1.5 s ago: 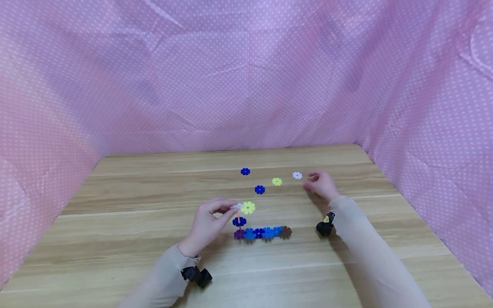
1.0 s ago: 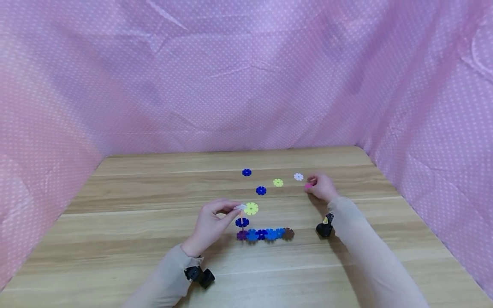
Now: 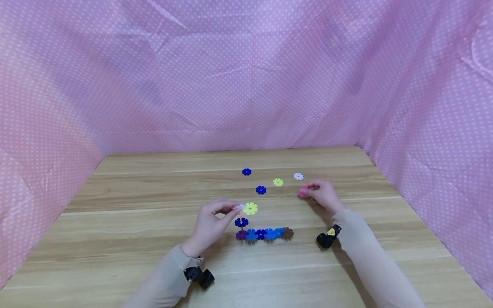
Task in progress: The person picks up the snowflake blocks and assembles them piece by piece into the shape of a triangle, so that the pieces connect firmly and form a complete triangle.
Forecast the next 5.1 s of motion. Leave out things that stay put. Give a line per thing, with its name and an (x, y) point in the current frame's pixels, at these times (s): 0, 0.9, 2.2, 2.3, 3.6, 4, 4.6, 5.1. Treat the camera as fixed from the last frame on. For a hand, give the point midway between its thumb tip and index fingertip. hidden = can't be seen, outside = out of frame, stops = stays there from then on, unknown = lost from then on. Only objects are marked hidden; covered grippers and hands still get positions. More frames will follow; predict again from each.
multicolored snowflake block chain: (251, 228) (251, 229) (252, 230) (252, 230) (253, 237) (247, 241) (242, 238) (243, 238)
pink snowflake block: (303, 192) (282, 202) (263, 208) (263, 207) (261, 212) (255, 213) (250, 214) (250, 214)
left hand: (239, 210) (239, 211) (242, 213) (242, 213) (243, 217) (249, 215) (245, 215) (245, 215)
right hand: (301, 193) (278, 202) (260, 209) (260, 209) (259, 216) (251, 217) (266, 190) (261, 185)

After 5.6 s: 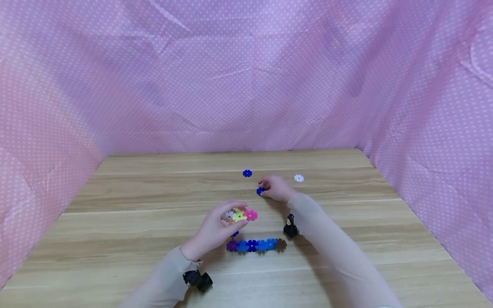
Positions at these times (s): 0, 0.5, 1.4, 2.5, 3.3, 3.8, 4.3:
dark blue snowflake block: (261, 192) (260, 193) (262, 197) (263, 210) stops
right hand: (257, 191) (255, 193) (261, 198) (260, 208) stops

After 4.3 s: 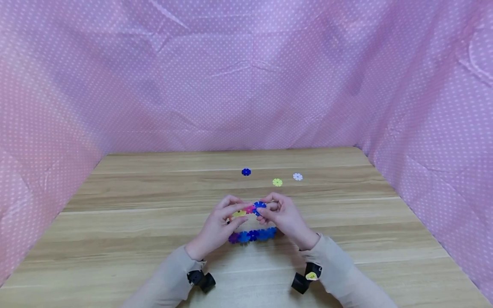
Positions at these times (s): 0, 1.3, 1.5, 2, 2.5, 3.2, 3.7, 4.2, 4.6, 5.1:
yellow snowflake block: (277, 182) (277, 182) (277, 182) (277, 182) (277, 182) (278, 190) (278, 193) (273, 201) (268, 206) (267, 207)
right hand: (256, 208) (274, 197) (278, 193) (282, 182) (271, 184) (273, 193) (273, 200) (269, 206) (266, 209) (264, 209)

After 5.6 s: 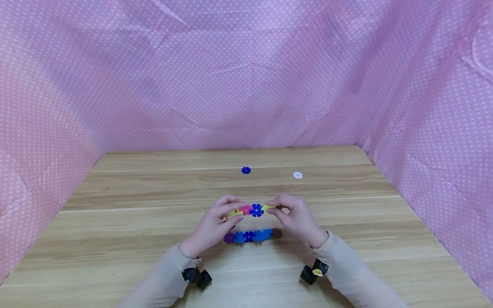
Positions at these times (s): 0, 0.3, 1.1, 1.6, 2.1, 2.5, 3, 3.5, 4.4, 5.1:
multicolored snowflake block chain: (241, 232) (241, 233) (243, 236) (244, 239) (243, 237) (235, 234) (240, 240) (239, 243) stops
pink snowflake block: (246, 210) (245, 210) (244, 210) (244, 212) (245, 211) (243, 205) (238, 211) stops
dark blue snowflake block: (257, 210) (256, 210) (254, 210) (255, 212) (256, 210) (254, 206) (249, 210) (247, 211) stops
yellow snowflake block: (268, 207) (267, 207) (265, 207) (265, 208) (266, 206) (264, 204) (259, 207) (257, 209) stops
right hand: (265, 210) (264, 209) (261, 209) (262, 211) (261, 210) (260, 206) (255, 209) (268, 198) (292, 181) (294, 189)

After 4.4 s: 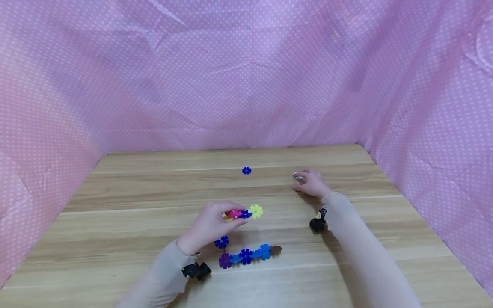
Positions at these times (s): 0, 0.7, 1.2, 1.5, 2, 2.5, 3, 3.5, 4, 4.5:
multicolored snowflake block chain: (238, 247) (238, 247) (237, 248) (237, 248) (237, 245) (235, 238) (235, 241) (235, 245) (234, 250) (235, 245)
dark blue snowflake block: (246, 214) (245, 214) (245, 213) (245, 214) (244, 212) (245, 212) (248, 219) (249, 221) (250, 223) (243, 212)
white snowflake block: (297, 175) (296, 185) (288, 189) (278, 195) (267, 202) (266, 205) (268, 210) (268, 213) (267, 214) (261, 204)
left hand: (246, 219) (245, 219) (244, 219) (244, 219) (244, 217) (247, 215) (249, 223) (251, 225) (251, 227) (244, 214)
right hand: (293, 181) (294, 189) (286, 190) (278, 198) (265, 201) (263, 205) (264, 209) (264, 212) (263, 214) (258, 203)

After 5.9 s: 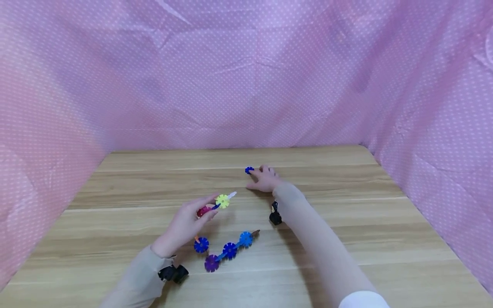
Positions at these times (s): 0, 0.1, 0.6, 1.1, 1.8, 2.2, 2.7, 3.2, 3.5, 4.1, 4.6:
multicolored snowflake block chain: (220, 247) (220, 247) (223, 248) (223, 249) (231, 238) (245, 235) (265, 237) (261, 239) stops
pink snowflake block: (204, 210) (204, 211) (206, 211) (205, 212) (209, 209) (226, 218) (245, 233) stops
dark blue snowflake block: (215, 206) (214, 206) (218, 207) (217, 208) (218, 204) (227, 207) (246, 223) (247, 223) stops
yellow snowflake block: (223, 201) (222, 201) (225, 201) (224, 202) (224, 197) (229, 199) (246, 214) (251, 217) (254, 218) stops
white snowflake block: (232, 195) (231, 195) (234, 196) (234, 196) (231, 189) (233, 190) (246, 203) (252, 206) (256, 207) stops
dark blue snowflake block: (250, 170) (249, 171) (256, 190) (259, 194) (268, 211) (277, 197) (278, 195) (267, 198) (264, 200) stops
left hand: (216, 205) (215, 205) (218, 205) (217, 205) (217, 200) (228, 202) (244, 207) (252, 209) (255, 211) (256, 214) (256, 216)
right hand: (245, 178) (246, 179) (255, 197) (255, 198) (258, 216) (268, 201) (274, 196) (263, 201) stops

